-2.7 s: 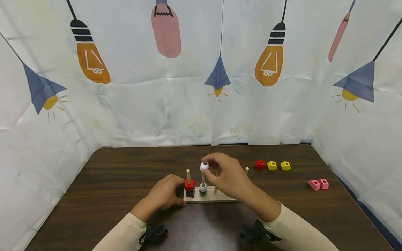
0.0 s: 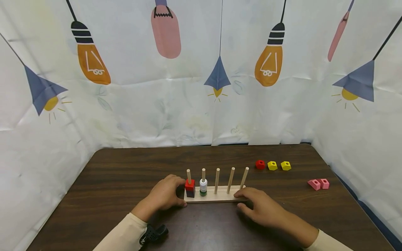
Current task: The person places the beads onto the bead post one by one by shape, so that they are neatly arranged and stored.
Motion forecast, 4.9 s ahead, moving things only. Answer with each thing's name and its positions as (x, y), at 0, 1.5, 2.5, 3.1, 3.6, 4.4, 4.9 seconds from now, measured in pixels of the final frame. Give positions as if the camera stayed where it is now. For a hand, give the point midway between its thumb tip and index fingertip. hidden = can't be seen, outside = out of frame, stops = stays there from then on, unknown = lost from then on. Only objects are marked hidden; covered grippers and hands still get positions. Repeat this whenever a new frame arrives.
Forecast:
red pentagon bead: (261, 165) (258, 164) (250, 163) (245, 156) (232, 160) (218, 166) (217, 170)
right hand: (231, 204) (253, 165) (246, 165) (241, 158) (229, 162) (213, 168) (211, 168)

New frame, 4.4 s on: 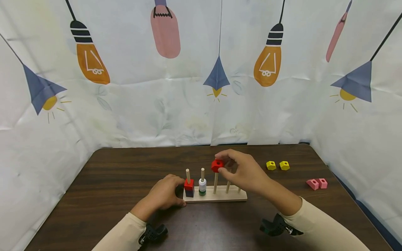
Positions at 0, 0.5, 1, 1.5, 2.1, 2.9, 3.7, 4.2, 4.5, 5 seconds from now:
red pentagon bead: (217, 166) (216, 170) (216, 177) (215, 189) stops
yellow pentagon bead: (271, 165) (271, 165) (271, 165) (271, 165) (271, 165) (271, 165) (271, 165) (269, 167) (266, 170) (259, 172)
right hand: (212, 167) (210, 168) (216, 168) (215, 179) (216, 187) (240, 201) (268, 169) (264, 168) (261, 171) (254, 172)

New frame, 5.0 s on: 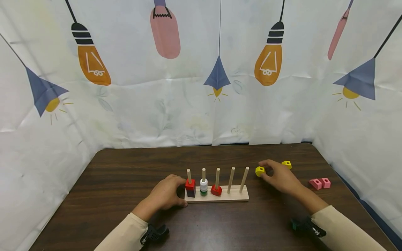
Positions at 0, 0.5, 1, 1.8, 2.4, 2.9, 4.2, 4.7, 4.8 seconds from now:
yellow pentagon bead: (260, 172) (256, 166) (254, 160) (240, 160) (231, 163) (222, 164) (217, 180) (217, 186) (217, 186)
right hand: (256, 172) (252, 167) (249, 162) (237, 162) (226, 164) (217, 165) (216, 171) (215, 181) (216, 183)

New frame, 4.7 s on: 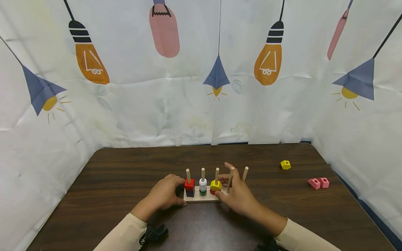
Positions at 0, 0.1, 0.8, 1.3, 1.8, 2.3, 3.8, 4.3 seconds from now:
yellow pentagon bead: (286, 165) (286, 165) (286, 165) (286, 165) (286, 165) (285, 165) (255, 167) (253, 162)
right hand: (215, 180) (215, 182) (227, 201) (248, 196) (271, 168) (279, 166) (251, 167) (249, 162)

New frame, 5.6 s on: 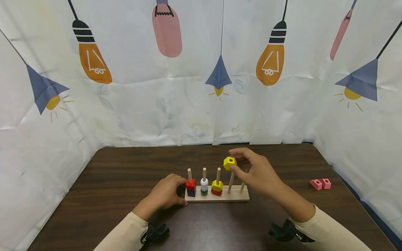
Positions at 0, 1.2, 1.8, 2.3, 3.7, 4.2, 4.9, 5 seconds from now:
yellow pentagon bead: (230, 163) (218, 175) (218, 181) stops
pink triangle bead: (317, 183) (317, 183) (317, 183) (317, 183) (317, 183) (315, 183) (309, 184) (305, 185)
right hand: (226, 164) (215, 168) (218, 175) (223, 192) (311, 183) (312, 185) (309, 187) (304, 187)

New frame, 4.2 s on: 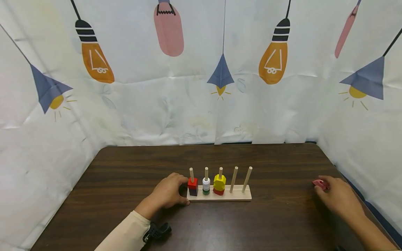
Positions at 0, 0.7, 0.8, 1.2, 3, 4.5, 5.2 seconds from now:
pink triangle bead: (318, 183) (312, 185) (308, 185) (297, 184) (248, 160) (233, 182) (231, 190)
right hand: (316, 185) (312, 188) (307, 188) (294, 187) (247, 164) (231, 182) (229, 193)

